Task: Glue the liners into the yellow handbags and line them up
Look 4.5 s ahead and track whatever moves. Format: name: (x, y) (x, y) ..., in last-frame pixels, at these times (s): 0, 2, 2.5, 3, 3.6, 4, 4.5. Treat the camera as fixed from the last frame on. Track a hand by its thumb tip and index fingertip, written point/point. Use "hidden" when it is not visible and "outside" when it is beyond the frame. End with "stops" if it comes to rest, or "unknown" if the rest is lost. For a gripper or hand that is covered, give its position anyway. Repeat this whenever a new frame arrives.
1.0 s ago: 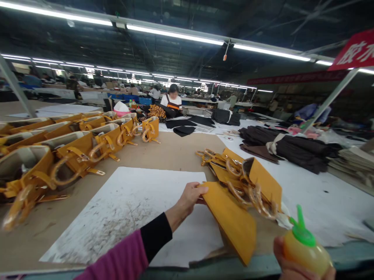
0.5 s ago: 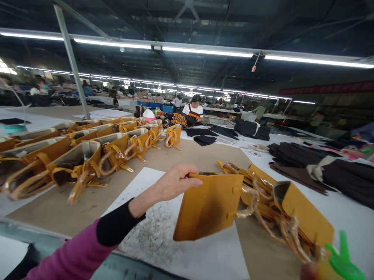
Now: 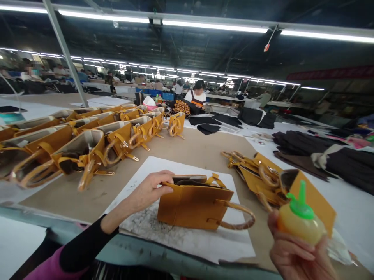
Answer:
yellow handbag with liner: (195, 204) (196, 213) (198, 208) (191, 206) (197, 216) (194, 208) (197, 211)
left hand: (171, 190)/(170, 193) (194, 186)/(192, 180) (195, 185)/(196, 181) (164, 171)/(166, 172) (193, 183)/(197, 184) (186, 186)/(187, 184) (180, 184)/(181, 186)

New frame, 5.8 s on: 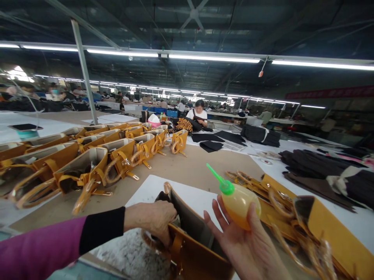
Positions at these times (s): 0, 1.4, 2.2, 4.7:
yellow handbag with liner: (193, 237) hidden (180, 246) (144, 274)
glue bottle with green nozzle: (240, 204) (214, 195) (213, 200) (237, 224)
right hand: (253, 199)/(236, 197) (225, 192)/(214, 192) (223, 194)/(213, 194) (236, 228)/(244, 211)

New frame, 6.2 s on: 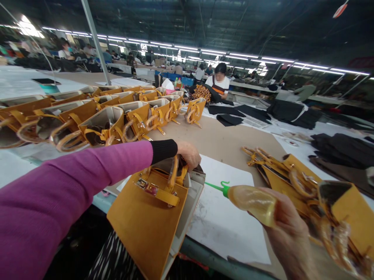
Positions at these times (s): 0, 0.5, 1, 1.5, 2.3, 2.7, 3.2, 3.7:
yellow handbag with liner: (159, 214) (167, 191) (174, 172) stops
glue bottle with green nozzle: (250, 202) (254, 198) (258, 180) (246, 170) (242, 177) (240, 180) (235, 186) (226, 191)
right hand: (252, 206)/(258, 193) (252, 205)/(263, 189) (257, 184)/(267, 173) (244, 174)/(254, 164) (242, 179)/(250, 171) (238, 183)/(247, 173) (234, 190)/(241, 180) (225, 195)/(231, 185)

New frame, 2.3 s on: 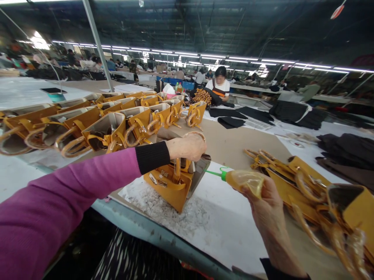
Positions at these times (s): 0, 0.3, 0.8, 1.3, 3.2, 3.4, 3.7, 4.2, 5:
yellow handbag with liner: (176, 176) (176, 176) (176, 176) (176, 176) hidden (165, 183) (159, 182) (160, 182) (156, 191)
glue bottle with green nozzle: (244, 181) (242, 184) (237, 190) (228, 196) (218, 209) (219, 210) (215, 208) (219, 206) (217, 198)
right hand: (244, 183)/(251, 175) (240, 188)/(249, 177) (236, 195)/(243, 184) (227, 200)/(234, 189) (213, 218)/(221, 205) (215, 213)/(222, 205) (212, 209)/(220, 203) (216, 206)/(224, 201) (215, 199)/(221, 193)

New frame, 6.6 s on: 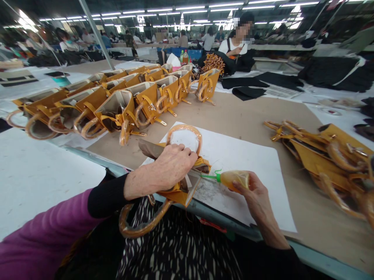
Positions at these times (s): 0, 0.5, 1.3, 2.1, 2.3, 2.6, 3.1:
glue bottle with green nozzle: (234, 180) (235, 184) (235, 191) (236, 204) (239, 203) stops
right hand: (235, 180)/(238, 175) (237, 181)/(238, 177) (236, 189)/(236, 183) (236, 207)/(234, 198) (239, 204)/(237, 195) stops

